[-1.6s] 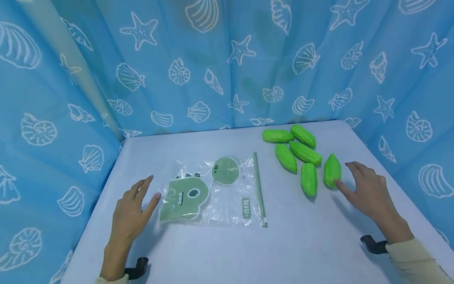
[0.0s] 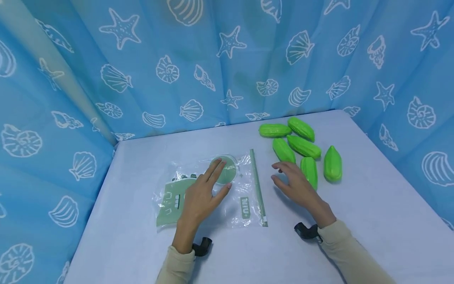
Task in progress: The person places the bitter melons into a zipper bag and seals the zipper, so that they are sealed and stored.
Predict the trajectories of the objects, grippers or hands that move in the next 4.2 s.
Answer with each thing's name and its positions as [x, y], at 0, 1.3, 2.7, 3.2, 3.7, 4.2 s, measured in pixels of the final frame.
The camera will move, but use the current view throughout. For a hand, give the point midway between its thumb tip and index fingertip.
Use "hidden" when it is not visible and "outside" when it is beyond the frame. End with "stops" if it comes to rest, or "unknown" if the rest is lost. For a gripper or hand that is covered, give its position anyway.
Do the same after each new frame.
left hand: [231, 172] [246, 180] [259, 190] stops
right hand: [274, 170] [261, 174] [261, 174] [259, 175] stops

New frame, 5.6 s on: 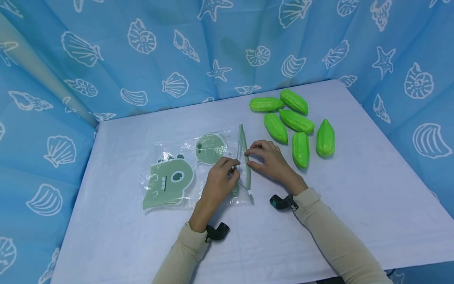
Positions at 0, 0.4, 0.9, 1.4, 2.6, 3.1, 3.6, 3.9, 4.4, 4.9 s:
clear zipper bag with green dinosaur print: [196, 170] [194, 169] [193, 169] [191, 167] [186, 166] stops
green bitter melon: [301, 149] [301, 149] [301, 149] [301, 149] [301, 149] [301, 149] [301, 158] [302, 158] [292, 149] [283, 134]
left hand: [241, 166] [232, 162] [228, 159] [222, 156] [227, 150] stops
right hand: [249, 158] [249, 158] [250, 158] [249, 158] [290, 115] [301, 131] [296, 145] [294, 145] [293, 132] [293, 119]

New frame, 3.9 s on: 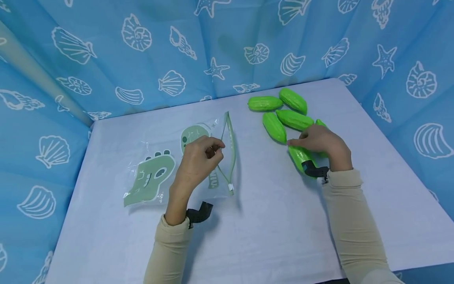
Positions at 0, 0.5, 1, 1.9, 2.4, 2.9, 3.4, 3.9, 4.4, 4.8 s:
green bitter melon: [302, 159] [291, 150] [282, 134] [274, 129] [266, 122] [253, 114] [244, 126] [236, 131] [230, 137] [228, 142]
right hand: [293, 146] [293, 132] [292, 118] [291, 119] [283, 113] [271, 105] [261, 115] [253, 120] [244, 127] [240, 131]

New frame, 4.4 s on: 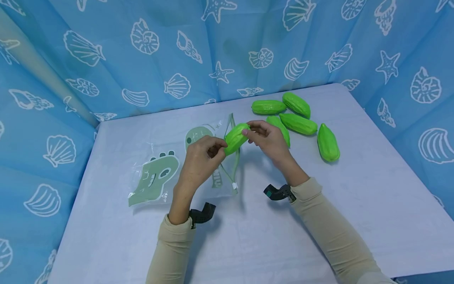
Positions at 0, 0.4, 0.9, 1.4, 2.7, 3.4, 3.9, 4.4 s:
green bitter melon: [235, 139] [232, 143] [227, 148] [223, 150] [226, 154] stops
green bitter melon: [328, 144] [328, 144] [328, 144] [328, 144] [328, 144] [328, 143] [326, 130] [300, 122]
right hand: [248, 129] [244, 133] [240, 138] [237, 142] [320, 116] [326, 135] [331, 117] [305, 111]

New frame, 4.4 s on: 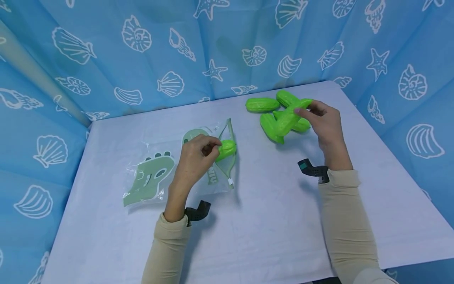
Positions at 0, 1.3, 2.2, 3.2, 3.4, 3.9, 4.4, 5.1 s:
green bitter melon: [292, 118] [243, 134] [238, 136] [233, 143] [232, 144] [229, 148] [225, 153] [216, 159]
right hand: [298, 108] [256, 126] [252, 127] [243, 132] [243, 133] [239, 138] [234, 144] [226, 154]

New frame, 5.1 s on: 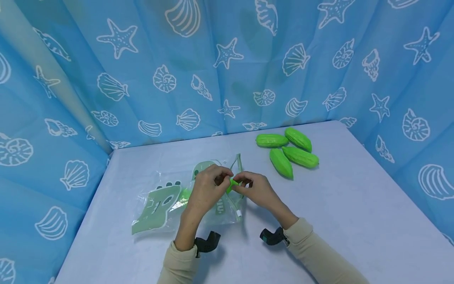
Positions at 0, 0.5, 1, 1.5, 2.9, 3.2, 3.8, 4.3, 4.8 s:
green bitter melon: [281, 163] [281, 163] [281, 161] [281, 162] [255, 170] [252, 177] [247, 182] [242, 182] [237, 184]
right hand: [236, 182] [255, 166] [280, 160] [287, 163] [264, 170] [260, 176] [253, 180] [248, 181] [241, 182]

